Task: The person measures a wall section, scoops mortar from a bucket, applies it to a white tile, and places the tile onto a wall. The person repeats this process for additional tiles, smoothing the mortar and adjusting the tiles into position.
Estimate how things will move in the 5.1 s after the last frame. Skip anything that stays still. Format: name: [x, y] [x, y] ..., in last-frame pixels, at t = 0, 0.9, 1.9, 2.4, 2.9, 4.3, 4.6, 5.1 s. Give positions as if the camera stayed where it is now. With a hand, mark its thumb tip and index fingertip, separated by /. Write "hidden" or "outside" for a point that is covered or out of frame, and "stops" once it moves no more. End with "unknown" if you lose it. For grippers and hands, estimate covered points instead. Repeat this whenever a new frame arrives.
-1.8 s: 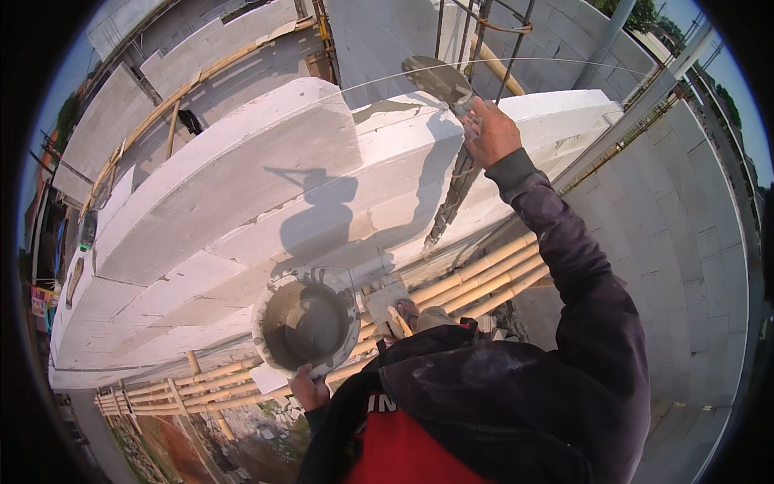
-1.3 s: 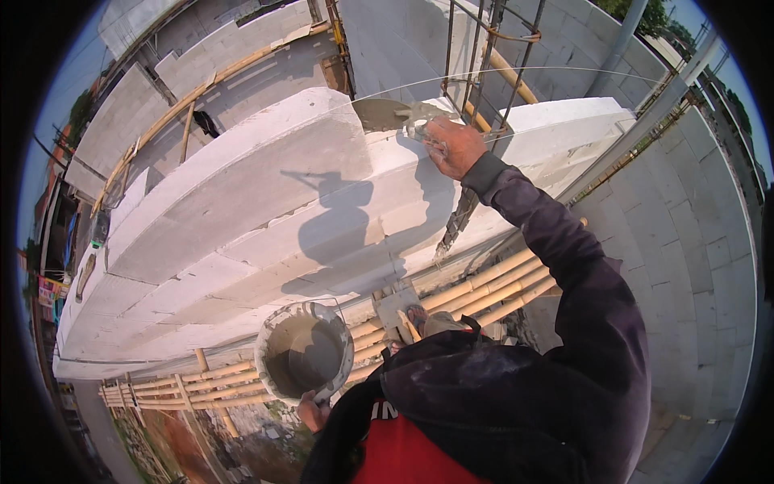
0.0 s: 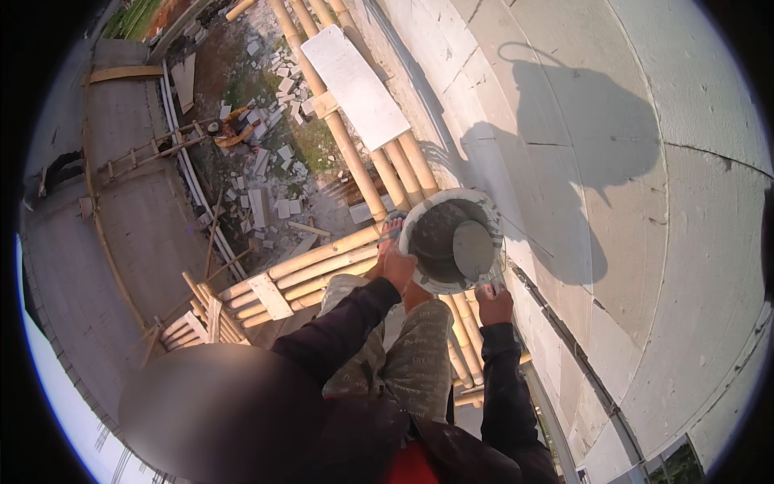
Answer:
mortar bucket: [451, 241] [400, 183] stops
metal trowel: [475, 254] [410, 182] [409, 191] [409, 191] [409, 191] [423, 182] [408, 177] [398, 189]
white concrete block: [356, 87] [356, 87] [342, 130] [232, 182] [244, 164] [382, 102] [374, 114] [358, 111]
left hand: [416, 253]/[414, 235] [376, 192]/[376, 194] [352, 127]/[351, 123] [331, 170]/[346, 165] [338, 168]/[336, 161] [391, 218]/[379, 208] [386, 224]/[377, 216] [383, 219]/[377, 213]
right hand: [481, 287]/[490, 287] [423, 204]/[433, 201] [385, 102]/[382, 100] [393, 139]/[388, 143] [397, 126]/[395, 139] [424, 191]/[425, 189] [422, 190]/[423, 189] [415, 208]/[416, 207]

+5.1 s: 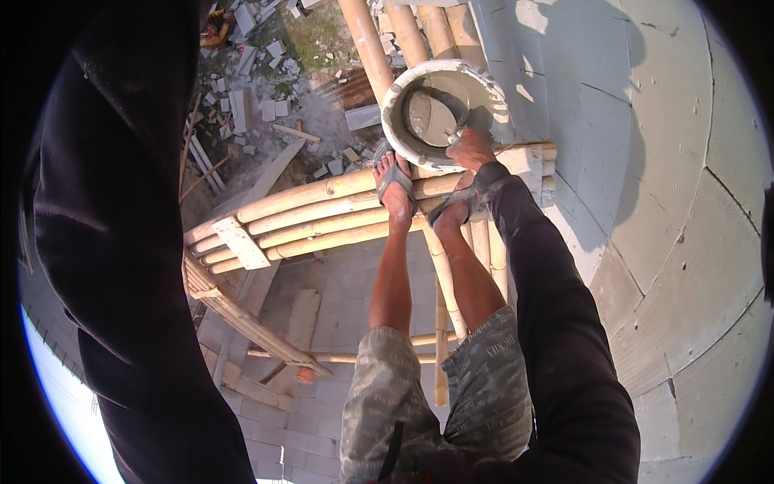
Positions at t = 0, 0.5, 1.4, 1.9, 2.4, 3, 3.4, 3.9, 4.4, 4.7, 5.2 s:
metal trowel: [434, 120] [542, 115] hidden [554, 81] [463, 127] stops
left hand: [405, 161]/[396, 150] outside unknown
right hand: [458, 153]/[457, 151] [605, 208]/[608, 185] unknown

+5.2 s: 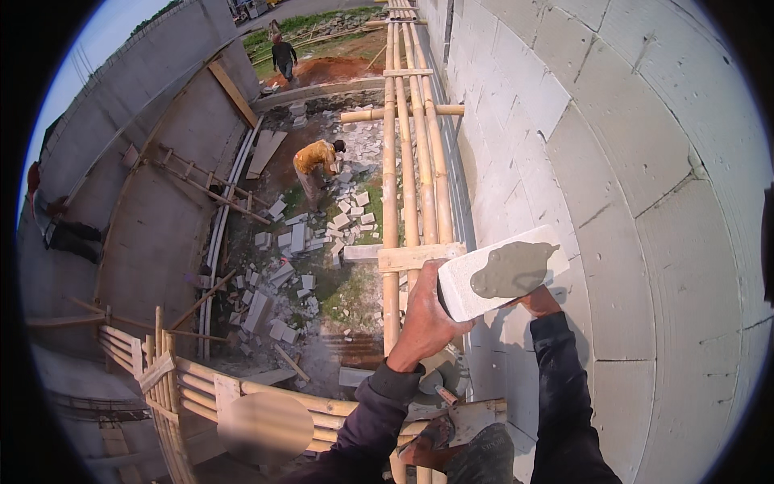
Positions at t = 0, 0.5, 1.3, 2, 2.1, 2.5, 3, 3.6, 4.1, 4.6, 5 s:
white concrete block: [502, 276] [653, 59] hidden hidden hidden hidden hidden hidden hidden hidden hidden

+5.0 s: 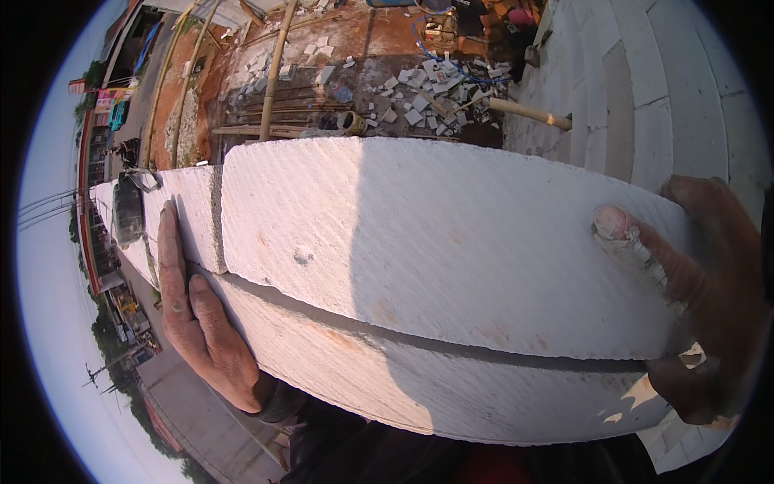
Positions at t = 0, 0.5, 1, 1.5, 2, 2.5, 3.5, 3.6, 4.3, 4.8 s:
white concrete block: [441, 242] [470, 153] [651, 155] [651, 155] [656, 154] [638, 158] [595, 131] [598, 135] [668, 176] [651, 149]
left hand: [196, 285]/[170, 216] [197, 262]/[186, 198] [203, 164]/[191, 109] [214, 124]/[224, 97] [202, 125]/[201, 96] [212, 137]/[216, 118] [225, 167]/[233, 122] [220, 173]/[230, 127] [680, 228]/[600, 101] [668, 210]/[579, 63]
right hand: [633, 320]/[633, 190] [626, 369]/[660, 278] [705, 385]/[705, 369] [725, 310]/[738, 289] [724, 294]/[728, 277] [722, 290]/[729, 277] [728, 291]/[736, 273] [726, 290]/[732, 272] [716, 287]/[727, 278] [702, 300]/[726, 282]

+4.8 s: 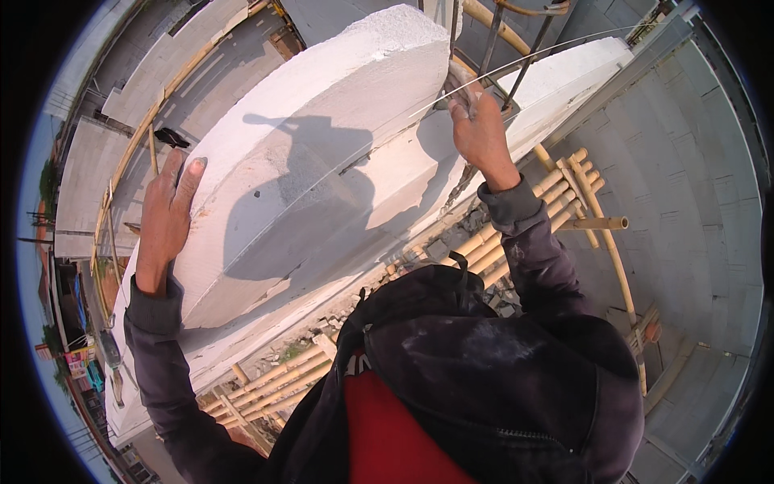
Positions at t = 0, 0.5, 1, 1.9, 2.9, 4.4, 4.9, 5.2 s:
white concrete block: [321, 103] [320, 100] [314, 95] [232, 128] [348, 83] stops
left hand: [199, 160]/[179, 157] [193, 161]/[183, 165] [192, 169]/[179, 164] [172, 196]/[150, 190] [219, 415]/[207, 409] [362, 354]/[362, 356] [365, 372]/[359, 373] [376, 362]/[373, 366]
right hand: [460, 104]/[454, 67] [460, 120]/[450, 87] [488, 122]/[476, 108] [141, 151]/[168, 107] [508, 309]/[514, 306] [467, 287]/[471, 283] [490, 304]/[497, 299] [505, 308]/[511, 303]

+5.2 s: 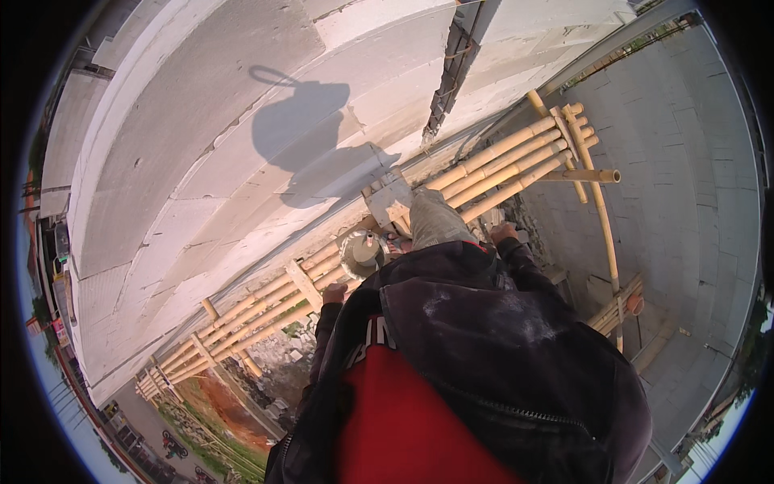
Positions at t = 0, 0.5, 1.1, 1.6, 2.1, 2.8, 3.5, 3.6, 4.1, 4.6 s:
left hand: [346, 285]/[344, 289] [369, 235]/[371, 241] [378, 200]/[379, 204] [451, 104]/[441, 100] [658, 67]/[658, 55] [562, 56]/[558, 45] [527, 10]/outside [522, 9]/outside [518, 16]/outside [528, 2]/outside
right hand: [488, 233]/[495, 228] [463, 159]/[471, 157] [491, 124]/[490, 125] [493, 122]/[498, 123] [496, 111]/[498, 111] [541, 158]/[545, 156] [562, 114]/[564, 121] [578, 86]/[578, 94] [611, 10]/[615, 13] [595, 7]/[599, 4]

